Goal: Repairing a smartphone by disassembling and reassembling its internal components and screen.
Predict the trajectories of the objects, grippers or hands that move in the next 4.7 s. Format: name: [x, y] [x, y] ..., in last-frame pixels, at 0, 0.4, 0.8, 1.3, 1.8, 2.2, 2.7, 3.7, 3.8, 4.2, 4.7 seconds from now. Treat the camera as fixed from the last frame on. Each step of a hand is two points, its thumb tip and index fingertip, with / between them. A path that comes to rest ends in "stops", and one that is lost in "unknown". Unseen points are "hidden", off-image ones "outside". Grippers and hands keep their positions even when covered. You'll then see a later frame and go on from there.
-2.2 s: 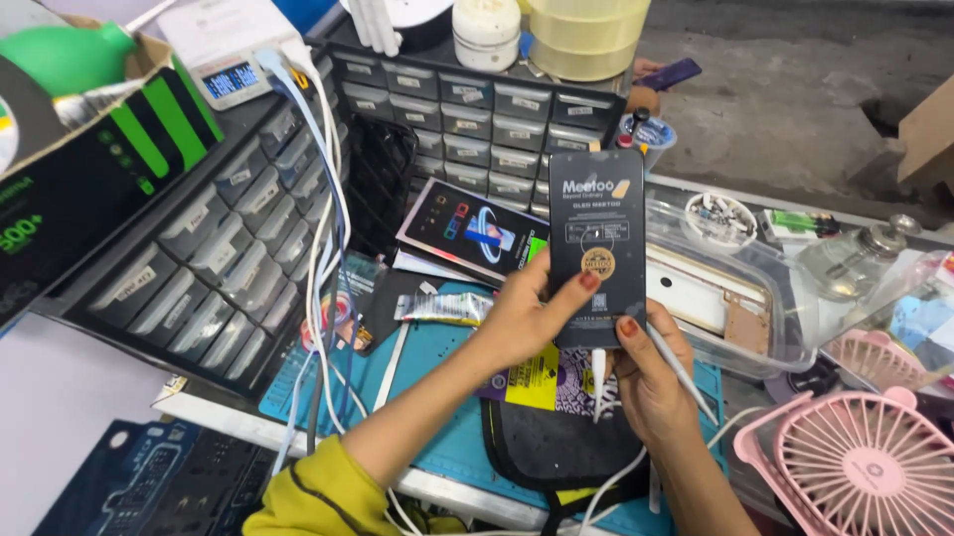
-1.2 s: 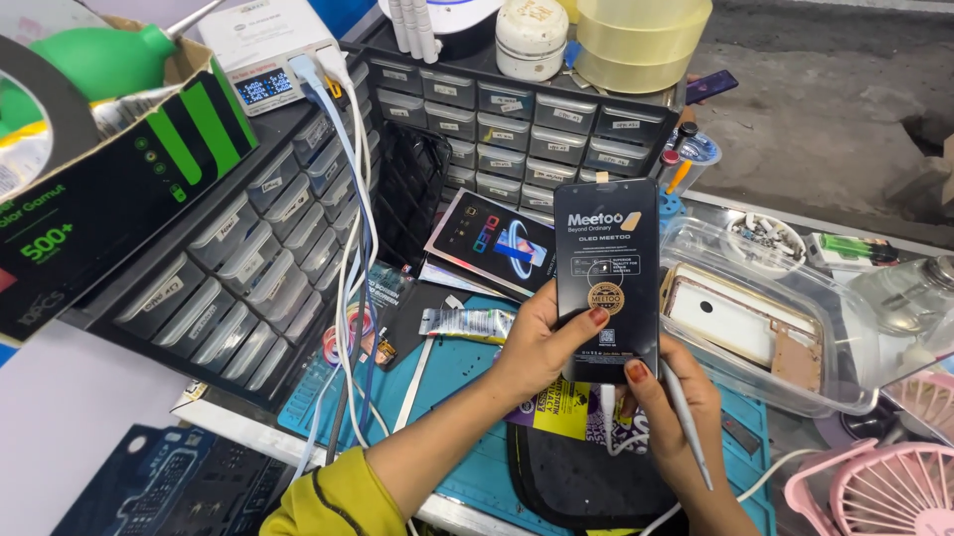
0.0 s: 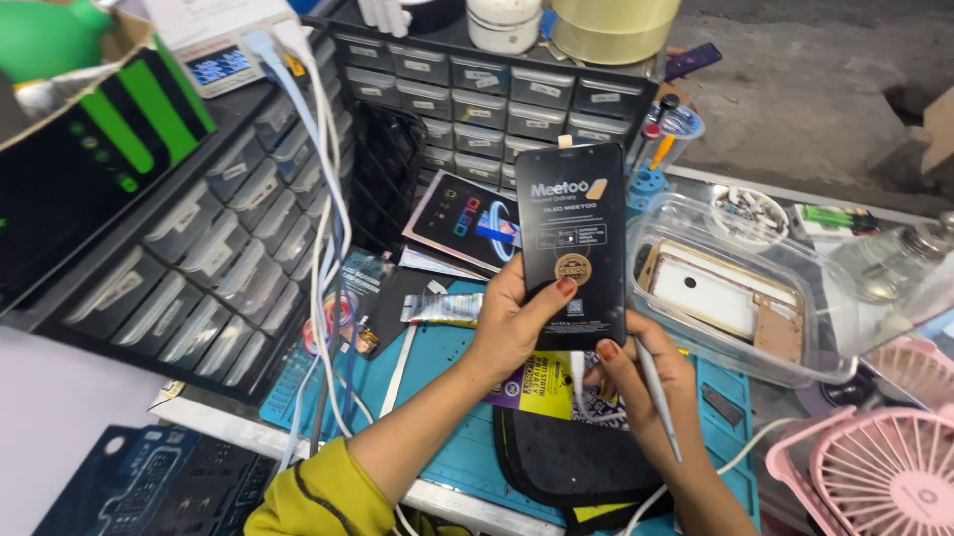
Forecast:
black smartphone with open back: [572, 247] [576, 248] [580, 255] [565, 264] [566, 264] [564, 265] [560, 264] [560, 266] [559, 266] [560, 262] [545, 263]
silver precision knife: [656, 395] [652, 394] [650, 393] [640, 393] [628, 395] [625, 395] stops
left hand: [571, 282]/[573, 255] [572, 288]/[573, 267] [561, 279]/[576, 282] [561, 277]/[561, 292] [560, 276]/[562, 289] [556, 275]/[557, 294] [553, 268]/[554, 289] [523, 259]/[517, 309] [520, 260]/[514, 308] [510, 261]/[530, 296] [527, 243]/[538, 253]
right hand: [604, 346]/[601, 315] [600, 350]/[598, 317] [596, 349]/[590, 323] [588, 352]/[582, 330] [569, 367]/[579, 333] stops

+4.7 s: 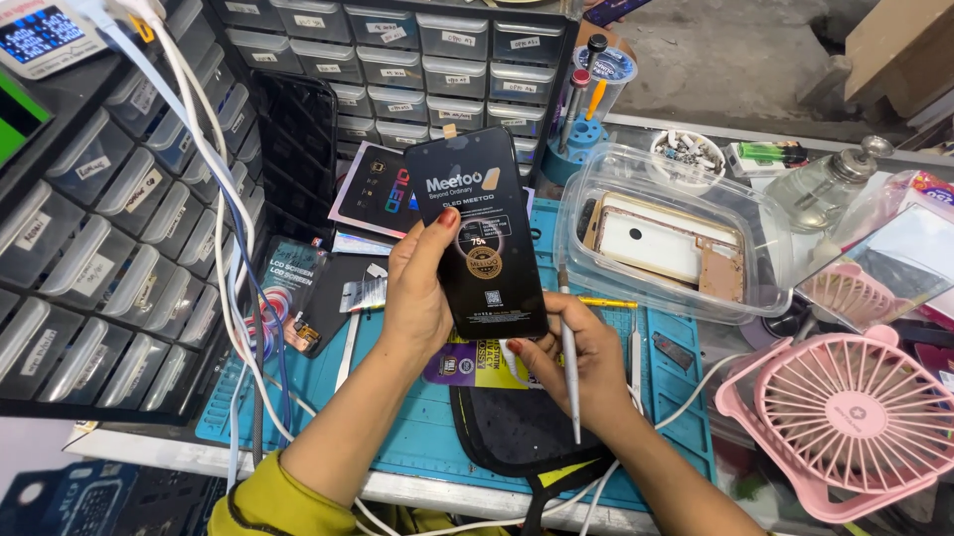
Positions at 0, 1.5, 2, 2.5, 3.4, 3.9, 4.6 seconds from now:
black smartphone with open back: [477, 234] [442, 224] [454, 221] [496, 307] [455, 345] [453, 347] [483, 335]
silver precision knife: [569, 362] [574, 359] [683, 472] outside [518, 439] [524, 453] [552, 420]
white charging cable: [511, 362] [555, 333] hidden hidden hidden hidden hidden
left hand: [454, 214]/[468, 223] [393, 213]/[413, 204] [415, 204]/[426, 202] [483, 273]/[502, 275] [424, 319]/[470, 320] [427, 322]/[470, 324] [461, 296]/[488, 304]
right hand: [513, 340]/[522, 301] [540, 327]/[539, 320] unknown

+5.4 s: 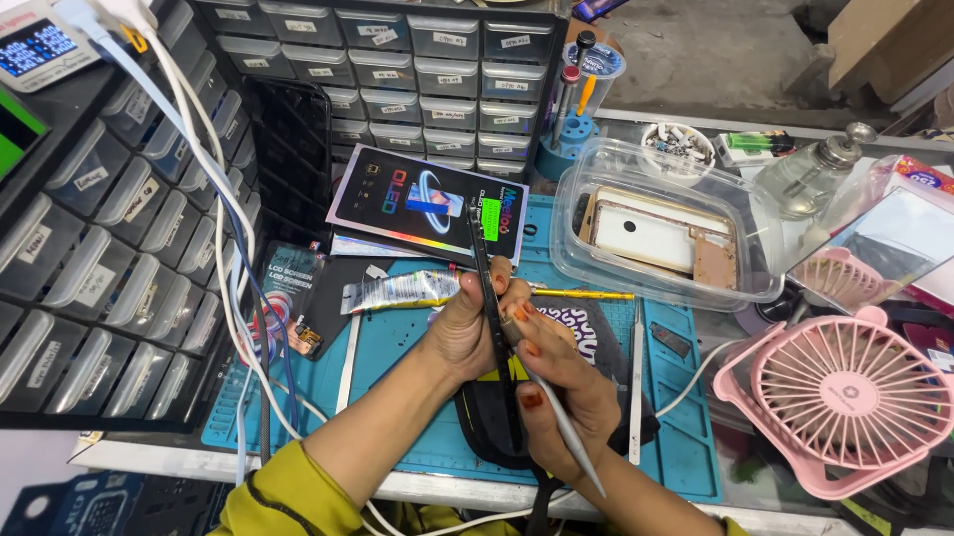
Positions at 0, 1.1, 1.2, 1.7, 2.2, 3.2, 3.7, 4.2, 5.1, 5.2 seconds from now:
black smartphone with open back: [493, 320] [504, 315] [504, 315] [505, 315] [505, 311] [565, 318] [547, 313] [498, 239] [474, 220] [471, 218]
silver precision knife: [552, 405] [598, 382] [599, 381] [599, 379] [601, 376] [658, 350] [625, 349] [672, 382] [624, 371] [621, 368]
left hand: [469, 284]/[495, 292] [494, 269]/[518, 277] [494, 270]/[521, 275] [495, 268]/[522, 268] [497, 265]/[523, 266] [576, 329]/[561, 208] [509, 298]/[538, 269] [495, 250]/[513, 208] [502, 258]/[495, 206] [501, 268]/[472, 216]
right hand: [529, 387]/[524, 353] [570, 361]/[561, 335] [573, 363]/[563, 333] [575, 359]/[565, 329] [575, 358]/[565, 328] [591, 312]/[644, 311] [602, 325]/[601, 332] [668, 360]/[614, 325] [575, 324]/[598, 315] [564, 317]/[592, 312]

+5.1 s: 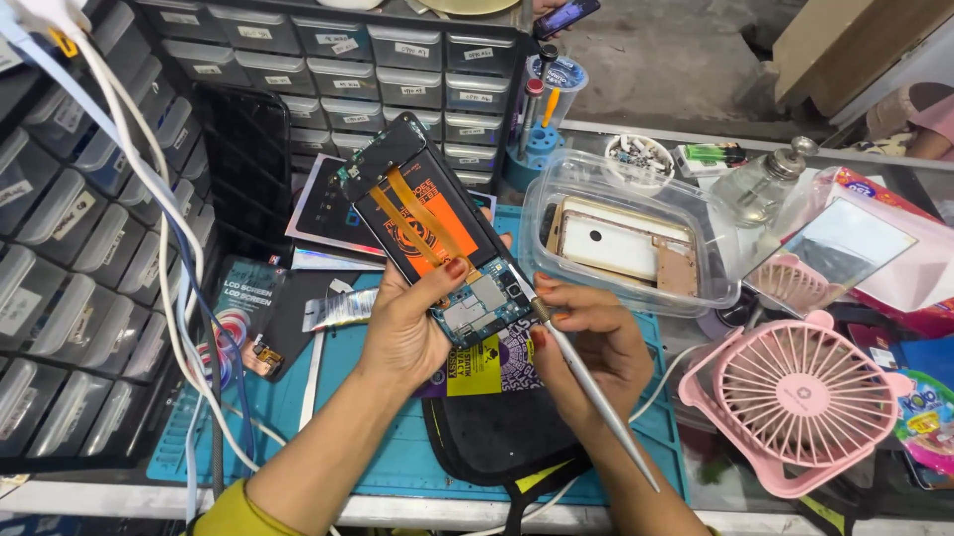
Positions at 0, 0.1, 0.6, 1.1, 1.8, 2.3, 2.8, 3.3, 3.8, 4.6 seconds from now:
left hand: [465, 270]/[458, 216] [464, 279]/[434, 226] [480, 268]/[447, 220] [472, 273]/[443, 227] stops

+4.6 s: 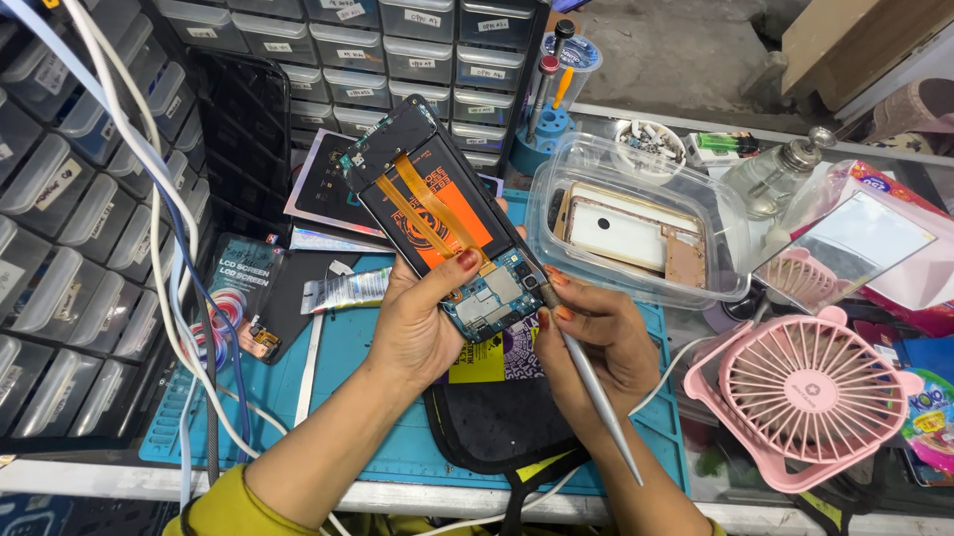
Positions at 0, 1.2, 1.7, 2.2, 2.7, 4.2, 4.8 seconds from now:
black smartphone with open back: [443, 219] [389, 230] [446, 248] [445, 206] [437, 203] [470, 327] [450, 335]
silver precision knife: [586, 374] [498, 331] [512, 340] [545, 348] stops
rose-gold phone midframe: [651, 240] [651, 240] [651, 240] [655, 241] [628, 229] [529, 209] [526, 239]
left hand: [484, 260]/[455, 217] [428, 233]/[406, 260] [420, 242]/[452, 236] [457, 249]/[459, 215] [444, 237]/[443, 207] [447, 345]/[468, 348] [422, 364]/[459, 355]
right hand: [542, 317]/[558, 319] [512, 347]/[512, 328] [522, 353]/[530, 330] [568, 251]/[589, 230] [610, 245]/[609, 255] [520, 346]/[513, 345] [636, 236]/[664, 217]

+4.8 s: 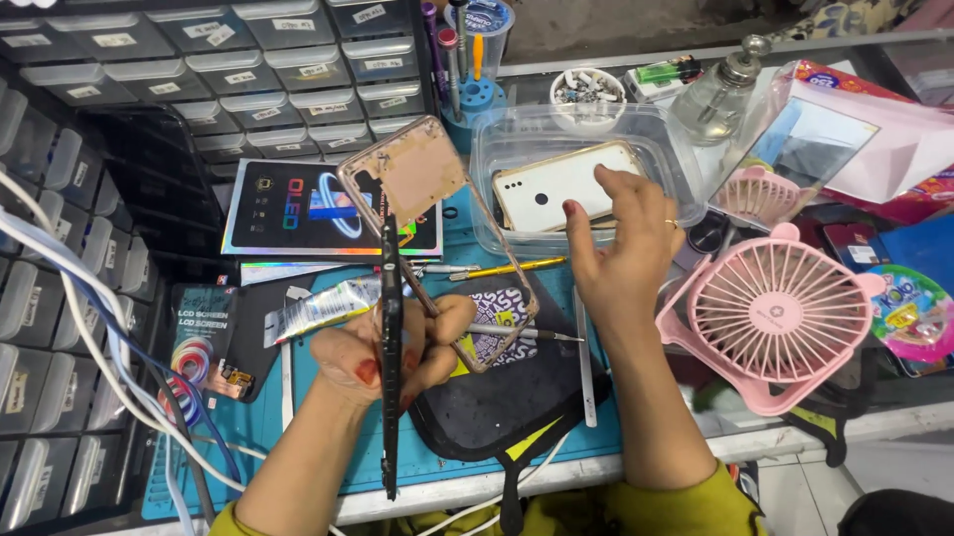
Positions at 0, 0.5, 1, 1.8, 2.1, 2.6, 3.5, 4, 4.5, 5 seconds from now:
black smartphone with open back: [391, 350] [455, 378] [462, 391] [436, 311] [453, 258] [390, 220] [381, 256] [381, 259] [382, 260] [369, 223]
rose-gold phone midframe: [440, 238] [468, 224] [492, 228] [488, 209] [582, 188] [582, 192] [582, 192] [582, 192] [582, 192] [575, 196]
left hand: [367, 386]/[403, 369] [422, 399]/[446, 375] [430, 411]/[479, 391] [431, 339]/[464, 301] [461, 275]/[464, 255] [402, 243]/[394, 208] [425, 263]/[384, 213] [417, 271]/[379, 224] [421, 262]/[385, 221] [381, 237]/[373, 206]
right hand: [572, 201]/[596, 175] [480, 297]/[467, 274] [492, 282]/[480, 288] [562, 226]/[552, 184] [629, 203]/[637, 167] [485, 290]/[476, 257] [486, 291]/[486, 240] [486, 293]/[486, 239] [486, 291]/[485, 239] [540, 247]/[543, 224]

